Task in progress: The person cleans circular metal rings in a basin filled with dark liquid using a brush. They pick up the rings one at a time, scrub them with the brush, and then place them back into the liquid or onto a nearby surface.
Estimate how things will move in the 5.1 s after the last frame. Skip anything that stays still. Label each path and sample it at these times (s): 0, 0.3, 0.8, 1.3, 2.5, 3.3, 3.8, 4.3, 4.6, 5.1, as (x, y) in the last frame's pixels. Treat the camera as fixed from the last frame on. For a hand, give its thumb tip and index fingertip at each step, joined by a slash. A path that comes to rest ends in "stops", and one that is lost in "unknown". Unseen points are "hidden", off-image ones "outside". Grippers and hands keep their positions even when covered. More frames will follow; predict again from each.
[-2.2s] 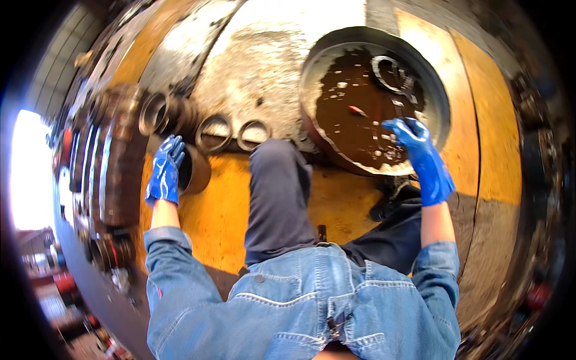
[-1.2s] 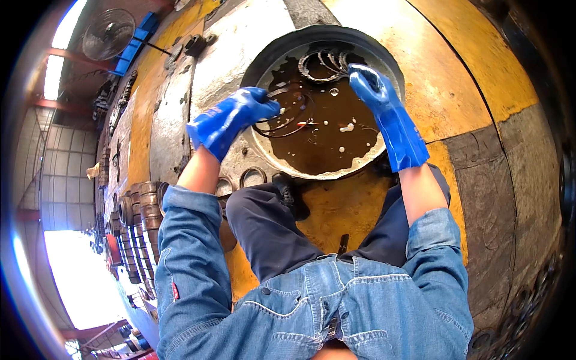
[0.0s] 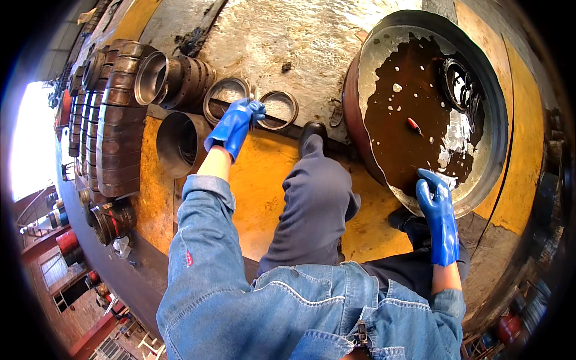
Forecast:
bunch of thin metal rings: (462, 88) (462, 88) (462, 88) (462, 88) (462, 88) (465, 95) (503, 125) (445, 157) (404, 150) (401, 145)
thin dark metal ring: (251, 106) (272, 111) stops
left hand: (256, 103)/(261, 106) (273, 117)/(274, 117) (282, 130)/(279, 126) (283, 129)/(282, 128) (407, 71)/(412, 74) (421, 88)/(420, 91) (418, 81)/(419, 83) (398, 63)/(405, 65) (395, 54)/(403, 58) (386, 55)/(394, 59)
right hand: (422, 182)/(421, 171) (423, 188)/(424, 177) (424, 193)/(424, 181) (422, 193)/(423, 181) (470, 145)/(478, 141) (456, 119)/(460, 117) (509, 122)/(503, 120) (460, 151)/(454, 147) (404, 143)/(400, 143) (397, 138)/(393, 140)

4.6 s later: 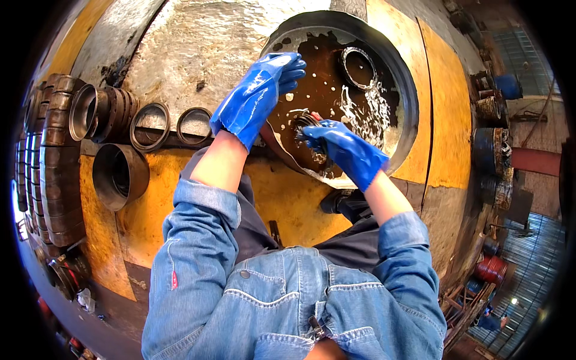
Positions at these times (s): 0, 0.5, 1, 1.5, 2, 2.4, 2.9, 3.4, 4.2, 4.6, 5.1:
bunch of thin metal rings: (309, 133) (307, 131) (310, 132) (307, 135) (301, 131) (312, 136) (309, 132) (305, 126) (307, 118) (308, 111) (305, 113)
right hand: (308, 128)/(306, 130) (303, 126)/(301, 129) (307, 139)/(304, 136) (302, 129)/(300, 133) (306, 130)/(304, 129) (308, 143)/(310, 141) (308, 144)/(307, 143) (311, 143)/(310, 138) (310, 136)/(307, 134) (305, 124)/(303, 124) (308, 131)/(305, 128)

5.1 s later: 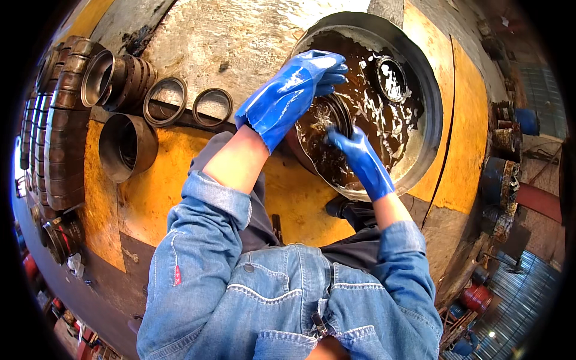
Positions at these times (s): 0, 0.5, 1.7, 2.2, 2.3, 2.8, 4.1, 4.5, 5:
bunch of thin metal rings: (332, 117) (331, 120) (331, 125) (325, 122) (325, 116) (327, 114) (331, 123) (332, 130) (318, 137)
left hand: (336, 57)/(341, 60) (334, 58)/(339, 61) (336, 59)/(340, 62) (338, 59)/(342, 62) (336, 60)/(340, 61) (333, 58)/(338, 60) (324, 49)/(332, 52) (329, 62)/(334, 62) (332, 109)/(337, 108)
right hand: (332, 135)/(328, 130) (328, 144)/(325, 140) (332, 131)/(335, 127) (333, 133)/(325, 122) (329, 128)/(324, 119) (325, 121)/(325, 126) (332, 133)/(333, 127) (329, 140)/(327, 140) (310, 149)/(313, 144)

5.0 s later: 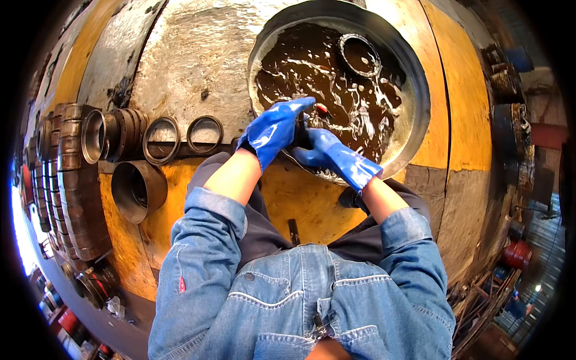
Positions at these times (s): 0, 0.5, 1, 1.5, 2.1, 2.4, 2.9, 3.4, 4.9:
brush with red-tipped black handle: (321, 109) (319, 112) (389, 115) (382, 112) (344, 114) (342, 149) (346, 154) (357, 116) (366, 88)
bunch of thin metal rings: (301, 135) (294, 125) (327, 122) (334, 120) (312, 129) (308, 122) (309, 126) (308, 129) (329, 101)
left hand: (306, 104)/(312, 101) (296, 106)/(304, 109) (340, 126)/(339, 127) (336, 131)/(337, 125) (306, 91)/(323, 105) (300, 90)/(318, 104) (303, 95)/(322, 113) (308, 95)/(321, 111) (298, 73)/(313, 76)
right hand: (297, 149)/(301, 143) (333, 140)/(333, 128) (378, 106)/(371, 109) (376, 108)/(366, 114) (332, 106)/(330, 111) (325, 146)/(325, 137) (341, 159)/(340, 158) (342, 112)/(340, 121) (362, 113)/(350, 113)

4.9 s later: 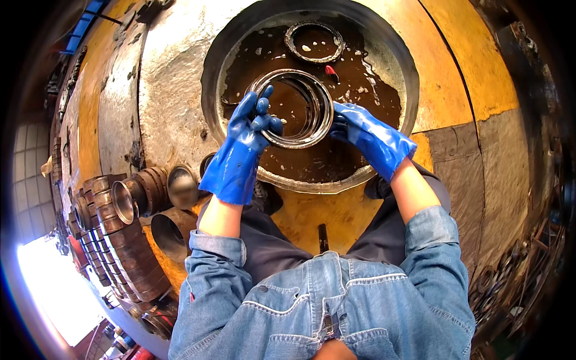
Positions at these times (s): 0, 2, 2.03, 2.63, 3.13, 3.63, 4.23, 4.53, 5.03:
brush with red-tipped black handle: (331, 72) (331, 72) (331, 72) (331, 72) (331, 72) (331, 72) (370, 96) (304, 109) (335, 91)
bunch of thin metal rings: (292, 108) (309, 108) (310, 107) (281, 121) (281, 119) (281, 126) (302, 126) (289, 141) (293, 130)
flat dark metal band ring: hidden hidden hidden (345, 89) (311, 129) (340, 88) hidden hidden hidden
left hand: (249, 96)/(268, 89) (265, 104)/(279, 100) (265, 104)/(279, 101) (265, 101)/(280, 103) (281, 112)/(292, 113) (290, 115)/(297, 117) (308, 128)/(308, 121) (295, 132)/(296, 119) (298, 139)/(300, 122)
right hand: (333, 104)/(322, 110) (353, 79)/(343, 83) (354, 78)/(344, 82) (372, 66)/(361, 71) (325, 94)/(320, 105) (326, 104)/(335, 97) (359, 87)/(354, 89) (290, 114)/(291, 118) (318, 92)/(321, 102)

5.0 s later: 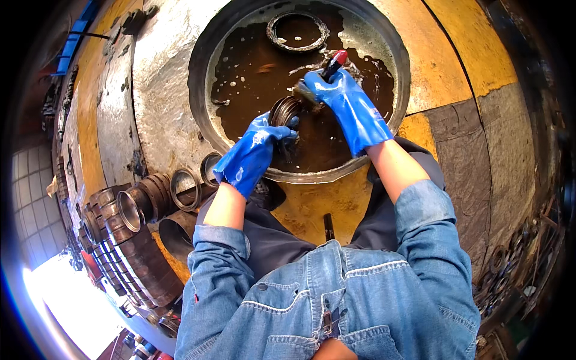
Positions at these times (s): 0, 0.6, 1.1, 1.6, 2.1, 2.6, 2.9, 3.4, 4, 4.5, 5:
brush with red-tipped black handle: (322, 77) (331, 87) (351, 75) (319, 84) (323, 86) (356, 68) (294, 100) (293, 93) (324, 87) (342, 70) (327, 77)
bunch of thin metal rings: (285, 121) (299, 121) (293, 124) (285, 126) (289, 128) (305, 108) (285, 134) (286, 140) (295, 121) (287, 111) (288, 114)
left hand: (290, 131)/(292, 113) (308, 128)/(309, 130) (295, 123)/(298, 121) (285, 136)/(290, 120) (293, 131)/(295, 122) (305, 122)/(307, 116) (289, 127)/(292, 118) (284, 128)/(285, 115) (301, 128)/(305, 130) (295, 118)/(298, 110) (290, 131)/(292, 119)
right hand: (306, 81)/(310, 91) (325, 91)/(331, 95) (334, 78)/(335, 86) (305, 86)/(308, 99) (313, 91)/(319, 96) (343, 68)/(343, 76) (285, 103)/(287, 109) (280, 95)/(286, 106) (318, 92)/(325, 96) (323, 71)/(324, 80) (308, 78)/(309, 88)

